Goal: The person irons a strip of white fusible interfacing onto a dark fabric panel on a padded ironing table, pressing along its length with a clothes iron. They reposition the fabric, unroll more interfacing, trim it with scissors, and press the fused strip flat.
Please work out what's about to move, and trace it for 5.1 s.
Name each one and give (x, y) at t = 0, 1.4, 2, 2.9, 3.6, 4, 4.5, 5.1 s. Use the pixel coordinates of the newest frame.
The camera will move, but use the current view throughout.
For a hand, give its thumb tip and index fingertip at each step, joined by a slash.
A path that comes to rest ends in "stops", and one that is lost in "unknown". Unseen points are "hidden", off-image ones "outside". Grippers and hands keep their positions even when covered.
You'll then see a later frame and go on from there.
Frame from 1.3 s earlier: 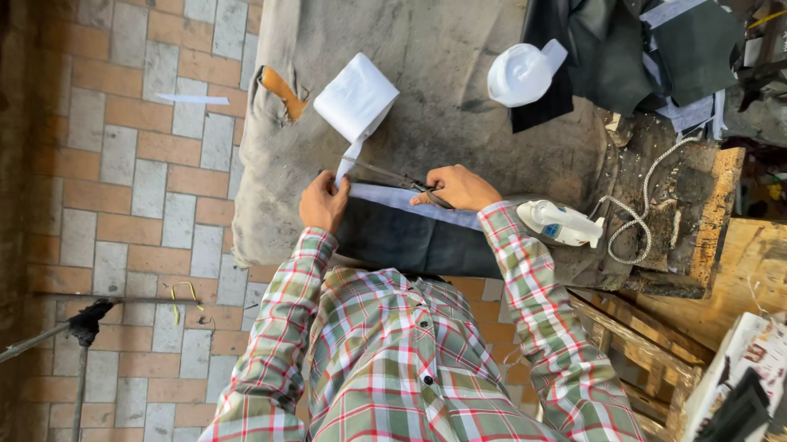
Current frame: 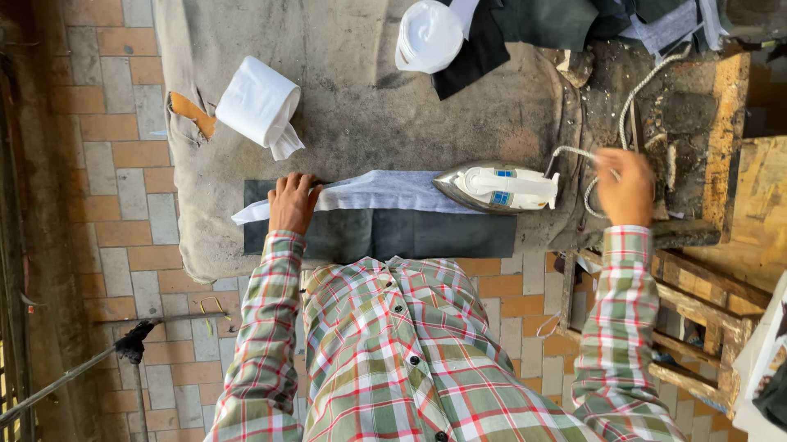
white and steel clothes iron: (496, 189) (480, 188) (498, 198) (491, 190) (472, 193) (471, 192) (473, 184) (475, 185)
white interfacing strip: (375, 192) (375, 191) (369, 189) (369, 187) (360, 196) (354, 203) (358, 188) (358, 188)
left hand: (323, 189)/(316, 178) (296, 204)/(289, 200) (265, 182)/(262, 185) (253, 167)/(242, 171) (247, 183)/(240, 189) (246, 200)/(241, 206) (243, 186)/(224, 182) (272, 220)/(236, 195)
right hand: (596, 163)/(598, 155) (472, 197)/(499, 180) (491, 211)/(518, 197) (484, 202)/(513, 188) (467, 224)/(497, 206) (465, 229)/(492, 217) (458, 206)/(486, 192) (460, 198)/(487, 187)

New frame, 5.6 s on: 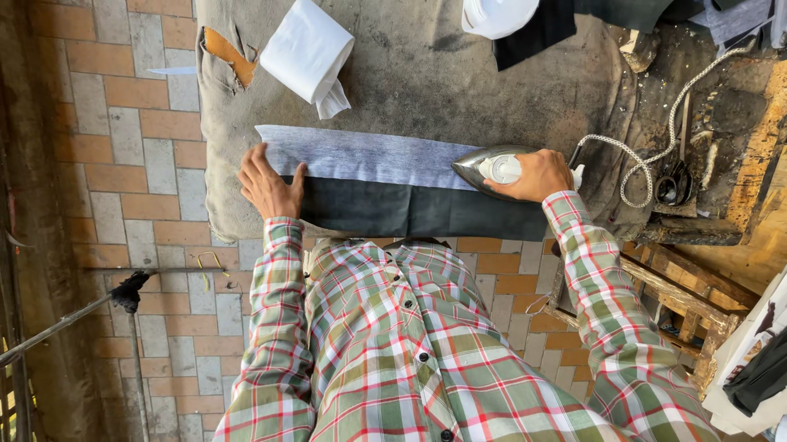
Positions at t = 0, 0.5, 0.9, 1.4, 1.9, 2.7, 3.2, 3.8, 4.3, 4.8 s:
white and steel clothes iron: (508, 171) (507, 172) (510, 174) (513, 180) (515, 191) (511, 185) (511, 168) (442, 170) (450, 182) (444, 171)
white interfacing strip: (393, 158) (408, 162) (414, 165) (404, 171) (389, 188) (390, 175) (390, 162) (371, 164) (365, 172) (374, 164)
left hand: (305, 167)/(263, 143) (305, 158)/(293, 161) (316, 168)/(297, 152) (299, 169)/(269, 157) (269, 189)/(247, 188) (268, 165)/(261, 159) (276, 141)/(272, 133) (282, 157)/(277, 149) (286, 171)/(278, 162) (279, 154)/(273, 147)
right hand: (488, 181)/(511, 166) (486, 181)/(513, 173) (489, 184)/(517, 176) (491, 196)/(518, 183) (492, 214)/(525, 205) (488, 204)/(517, 193) (496, 180)/(516, 162) (434, 195)/(447, 184) (439, 210)/(455, 200) (430, 191)/(450, 179)

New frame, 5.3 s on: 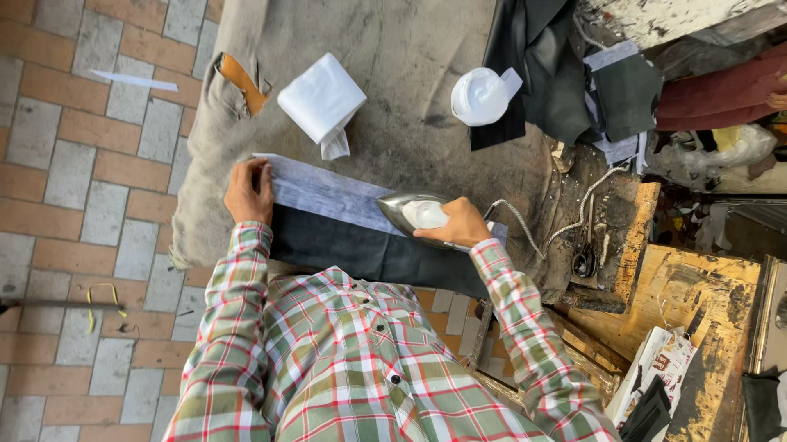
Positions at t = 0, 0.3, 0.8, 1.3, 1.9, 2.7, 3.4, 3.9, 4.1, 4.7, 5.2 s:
white and steel clothes iron: (425, 217) (373, 204) (367, 210) (368, 218) (371, 212) (316, 211) (317, 223) (313, 213) (312, 206) (344, 221) (363, 217)
white interfacing strip: (363, 204) (411, 212) stops
left hand: (269, 162)/(263, 157) (275, 174)/(266, 165) (282, 206)/(282, 188) (277, 220)/(282, 192) (273, 186)/(268, 173) (275, 169)/(241, 122) (275, 201)/(242, 153) (276, 184)/(241, 137) (274, 173)/(240, 127) (265, 167)/(247, 132) (282, 210)/(286, 179)
right hand: (420, 232)/(448, 224) (367, 219)/(388, 209) (356, 234)/(370, 224) (352, 245)/(382, 236) (362, 234)/(382, 220) (296, 239)/(319, 237) (300, 249)/(314, 249) (296, 237)/(312, 230) (292, 233)/(313, 219) (329, 249)/(347, 234) (344, 238)/(359, 230)

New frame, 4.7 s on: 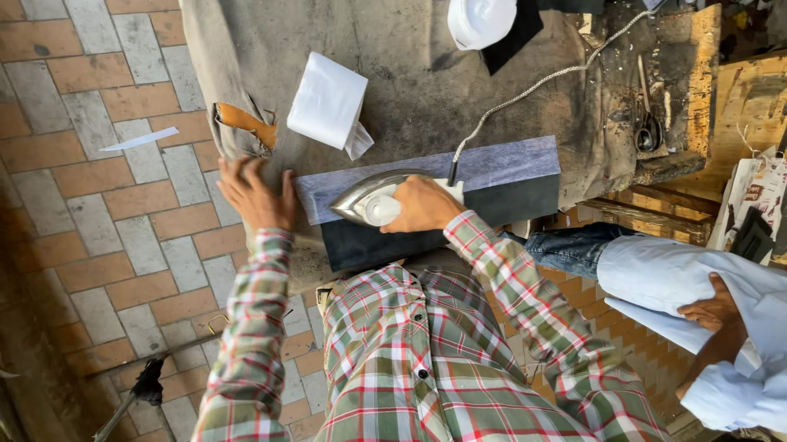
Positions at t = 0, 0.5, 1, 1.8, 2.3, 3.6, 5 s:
white and steel clothes iron: (390, 201) (404, 188) (404, 192) (460, 177) (465, 177) (509, 160) (539, 168)
left hand: (295, 180)/(266, 157) (329, 211)/(318, 182) (326, 218)/(314, 187) (370, 191)/(351, 163) (359, 209)/(347, 179) (351, 201)/(342, 171) (349, 222)/(336, 196)
right hand: (388, 233)/(397, 212) (396, 217)/(406, 202) (395, 220)/(412, 208) (444, 203)/(456, 184) (454, 203)/(461, 190) (494, 181)/(512, 162) (522, 188)/(538, 177)

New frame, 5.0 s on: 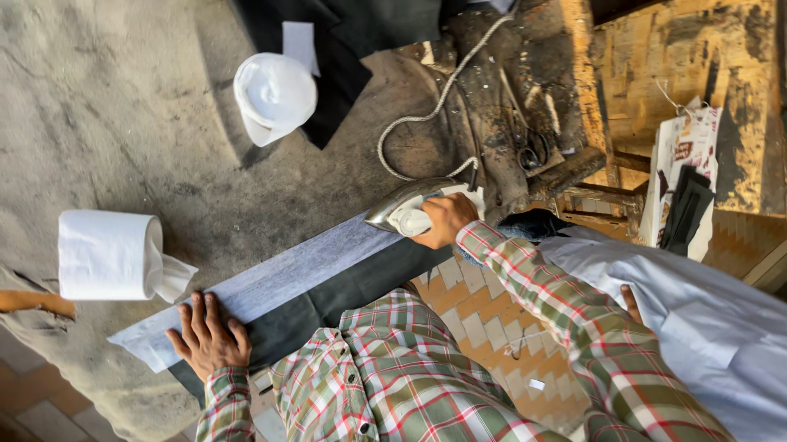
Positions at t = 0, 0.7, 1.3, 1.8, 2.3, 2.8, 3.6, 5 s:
white and steel clothes iron: (422, 210) (449, 193) (453, 213) (454, 211) (448, 210) (452, 206) (369, 177) (369, 177)
white interfacing strip: (289, 274) (289, 274) (289, 274) (289, 274) (282, 286) (283, 275) (283, 278) (437, 239)
dark fabric panel: (314, 309) (314, 309) (314, 309) (306, 294) (309, 300) (309, 296) (308, 306) (431, 285)
left hand: (230, 318)/(207, 295) (224, 306)/(200, 284) (202, 325)/(160, 323) (184, 320)/(131, 332) (164, 329)/(167, 320) (156, 308)/(163, 319) (178, 311)/(182, 323) (207, 312)/(190, 289)
right hand: (410, 234)/(426, 217) (429, 205)/(446, 181) (433, 206)/(451, 195) (433, 208)/(451, 194) (437, 206)/(453, 191) (441, 196)/(458, 180) (367, 198)/(365, 185) (535, 306)/(505, 283)

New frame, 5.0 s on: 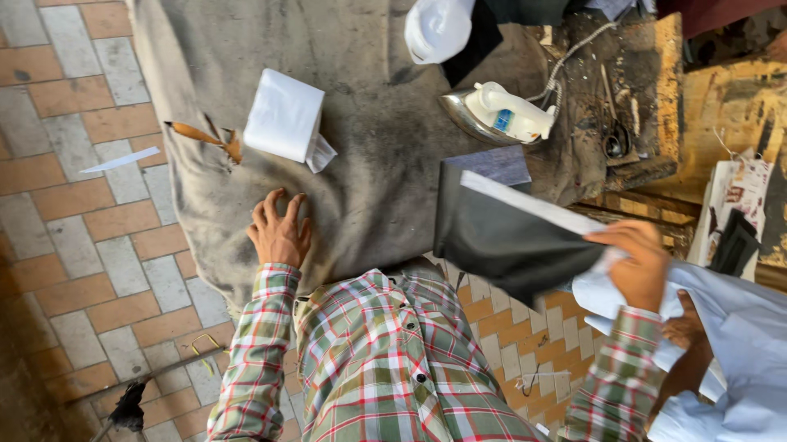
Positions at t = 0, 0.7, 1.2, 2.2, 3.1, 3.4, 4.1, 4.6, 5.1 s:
white interfacing strip: (523, 203) outside (674, 132) (423, 75) (437, 110) stops
dark fabric panel: (510, 243) (710, 237) (680, 39) (381, 85) (394, 117) stops
wide white interfacing roll: (284, 115) (284, 115) (284, 115) (284, 115) (286, 103) (279, 119) (316, 196) (251, 214) (278, 224)
left hand: (307, 223)/(302, 197) (412, 255)/(401, 203) (432, 188)/(389, 140) (348, 178)/(334, 179) (304, 133)/(237, 75) (288, 138)/(227, 99) (314, 204)/(269, 195) (269, 231)/(211, 217) (373, 233)/(360, 201)
right hand: (618, 263)/(595, 234) (687, 334)/(688, 312) (716, 294)/(724, 277) (439, 1)/outside (410, 221)/(405, 196) (414, 229)/(412, 200) (414, 201)/(408, 190) (420, 198)/(414, 189) (414, 205)/(414, 205)

